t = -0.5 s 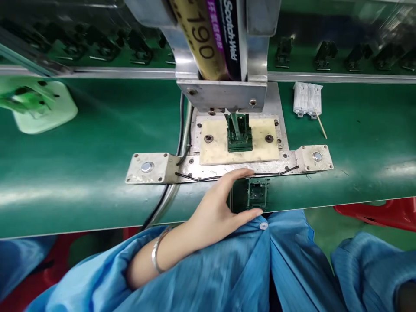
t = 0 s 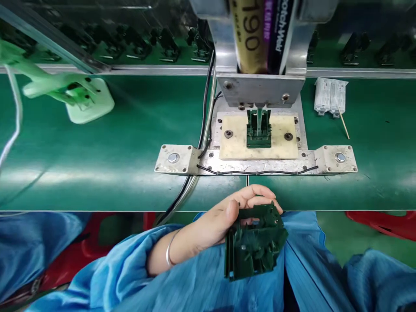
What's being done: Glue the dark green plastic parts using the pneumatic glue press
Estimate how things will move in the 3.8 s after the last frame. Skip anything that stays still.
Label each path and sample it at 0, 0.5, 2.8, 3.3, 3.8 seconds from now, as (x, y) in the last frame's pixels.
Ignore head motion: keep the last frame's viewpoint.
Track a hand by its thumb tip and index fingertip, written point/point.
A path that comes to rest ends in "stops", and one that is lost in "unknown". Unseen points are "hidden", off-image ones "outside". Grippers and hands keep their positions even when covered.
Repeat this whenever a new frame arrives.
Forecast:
dark green plastic part: (255, 243) (250, 297) (366, 189) (350, 224) (380, 234)
white wiping cloth: hidden (293, 260) (408, 123) (406, 178) (409, 178)
left hand: (230, 203)/(272, 200) (249, 237)/(269, 261) unknown

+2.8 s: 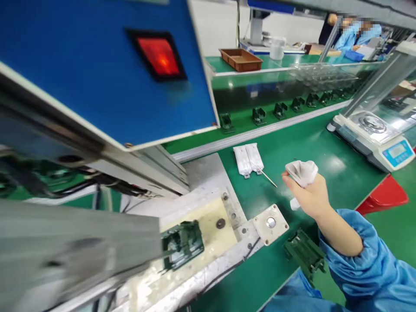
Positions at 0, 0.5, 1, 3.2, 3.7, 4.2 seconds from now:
dark green plastic part: (304, 253) (315, 295) (337, 293) hidden hidden hidden
white wiping cloth: (301, 174) (326, 211) (328, 208) hidden outside outside
right hand: (289, 180)/(289, 179) (312, 199)/(307, 204) (318, 201)/(313, 203) unknown

